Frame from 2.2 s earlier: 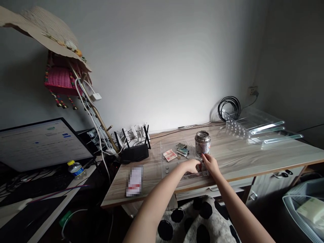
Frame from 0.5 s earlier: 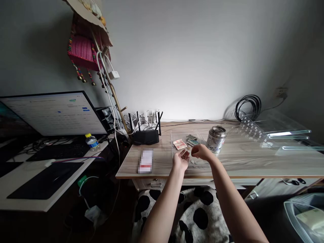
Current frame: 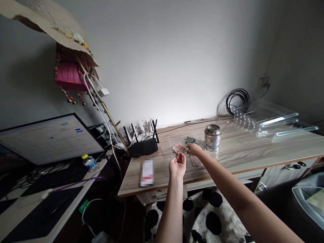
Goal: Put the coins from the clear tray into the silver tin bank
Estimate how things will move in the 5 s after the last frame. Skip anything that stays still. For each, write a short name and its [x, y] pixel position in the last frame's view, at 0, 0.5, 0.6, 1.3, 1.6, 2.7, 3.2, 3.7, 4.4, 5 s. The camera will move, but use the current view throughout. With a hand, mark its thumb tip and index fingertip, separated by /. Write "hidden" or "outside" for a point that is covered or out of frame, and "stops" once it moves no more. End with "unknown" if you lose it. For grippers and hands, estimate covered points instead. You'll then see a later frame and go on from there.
handful of coins: [179, 160] [182, 161] [182, 161] [171, 164] [172, 166] [177, 167] [189, 162] [192, 164] stops
silver coin: hidden hidden hidden [189, 156] [189, 156] [188, 156] [192, 146] [212, 126] hidden hidden
left hand: [178, 157]/[178, 153] [180, 158]/[181, 155] [181, 157]/[181, 154] [169, 160]/[169, 156] [169, 162]/[169, 158] [175, 163]/[176, 159] [188, 160]/[187, 155] [192, 159]/[191, 156] [192, 159]/[192, 157] [192, 158]/[189, 153]

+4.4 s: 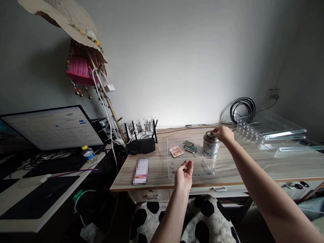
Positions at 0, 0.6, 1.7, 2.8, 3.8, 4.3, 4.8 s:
handful of coins: [185, 170] [185, 169] [185, 169] [183, 164] [186, 167] stops
right hand: [212, 134]/[212, 134] [190, 157]/[187, 156] [188, 162]/[185, 160] [187, 161]/[184, 159] [189, 163]/[188, 163] [211, 136]/[212, 136] [194, 151]/[192, 150]

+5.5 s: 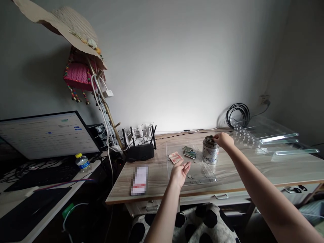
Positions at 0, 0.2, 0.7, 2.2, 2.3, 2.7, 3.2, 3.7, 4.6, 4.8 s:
left hand: [185, 166]/[185, 158] [181, 160]/[183, 155] [179, 155]/[186, 156] unknown
right hand: [215, 139]/[214, 139] [214, 140]/[213, 140] [186, 168]/[184, 168] [194, 166]/[193, 165] [192, 174]/[189, 170] [192, 177]/[190, 174] [198, 176]/[192, 171] [198, 176]/[193, 173] [198, 177]/[196, 175] [199, 177]/[197, 176]

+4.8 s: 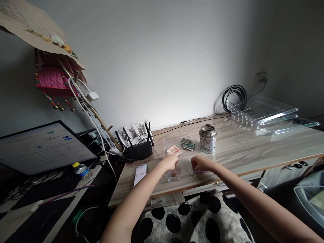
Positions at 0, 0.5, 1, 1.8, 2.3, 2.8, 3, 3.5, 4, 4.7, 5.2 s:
handful of coins: hidden [171, 165] [159, 175] [159, 174] [162, 174] [161, 175] [162, 175] [162, 175] [163, 175] [178, 169] [185, 167]
silver coin: [194, 169] [171, 150] hidden hidden hidden hidden hidden hidden hidden hidden hidden
brownish coin: [174, 175] [174, 175] [174, 175] [174, 175] hidden hidden hidden hidden [180, 173] [186, 158] [206, 127]
left hand: [174, 167]/[176, 167] [170, 158]/[170, 156] [158, 168]/[159, 163] [158, 167]/[158, 160] [160, 167]/[160, 161] [161, 167]/[161, 161] [161, 167]/[161, 162] [161, 167]/[161, 162] [162, 167]/[162, 162] [177, 161]/[178, 157] [186, 160]/[186, 155]
right hand: [197, 170]/[195, 169] [173, 153]/[171, 152] [173, 164]/[172, 164] [176, 175]/[173, 173] [176, 177]/[175, 178] [175, 177]/[173, 177] [176, 175]/[175, 175] [179, 177]/[176, 177] [185, 175]/[181, 175] [186, 159]/[187, 158] [206, 128]/[208, 128]

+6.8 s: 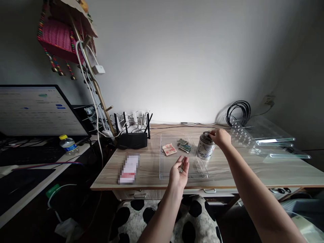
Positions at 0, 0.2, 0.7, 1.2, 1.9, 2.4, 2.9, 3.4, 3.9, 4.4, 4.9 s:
handful of coins: [180, 169] [180, 166] [181, 169] [182, 172] [185, 172] [182, 171] [186, 173] [183, 170] stops
left hand: [182, 163]/[182, 157] [178, 159]/[181, 154] [183, 161]/[183, 158] [184, 164]/[183, 159] [189, 168]/[188, 160] [178, 160]/[183, 156] [184, 161]/[189, 159] [176, 157]/[184, 154] [181, 161]/[184, 157] [174, 158]/[181, 154] [176, 161]/[182, 157]
right hand: [210, 134]/[210, 134] [208, 133]/[208, 134] [186, 169]/[181, 171] [212, 134]/[211, 135] [207, 137]/[206, 136] [188, 165]/[184, 164] [200, 148]/[197, 148] [197, 147]/[194, 145] [207, 140]/[205, 140] [190, 162]/[186, 158] [213, 134]/[212, 135]

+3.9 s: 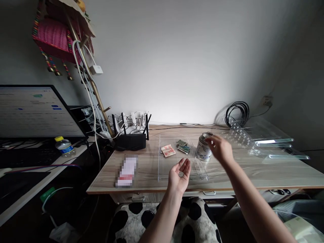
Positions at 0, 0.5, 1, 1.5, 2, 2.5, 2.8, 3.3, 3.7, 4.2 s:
left hand: [180, 164]/[183, 160] [172, 161]/[180, 156] [175, 163]/[181, 159] [171, 161]/[180, 154] [169, 161]/[174, 154] [182, 168]/[183, 168] [183, 179]/[185, 175] [185, 177]/[191, 175] [187, 178]/[189, 176] [185, 155]/[185, 154]
right hand: [206, 142]/[204, 142] [189, 165]/[185, 160] [212, 135]/[212, 137] [185, 175]/[180, 171] [209, 136]/[210, 137] [199, 152]/[197, 152] [194, 174]/[191, 175] [202, 174]/[196, 173] [204, 171]/[201, 174] [189, 162]/[189, 161]

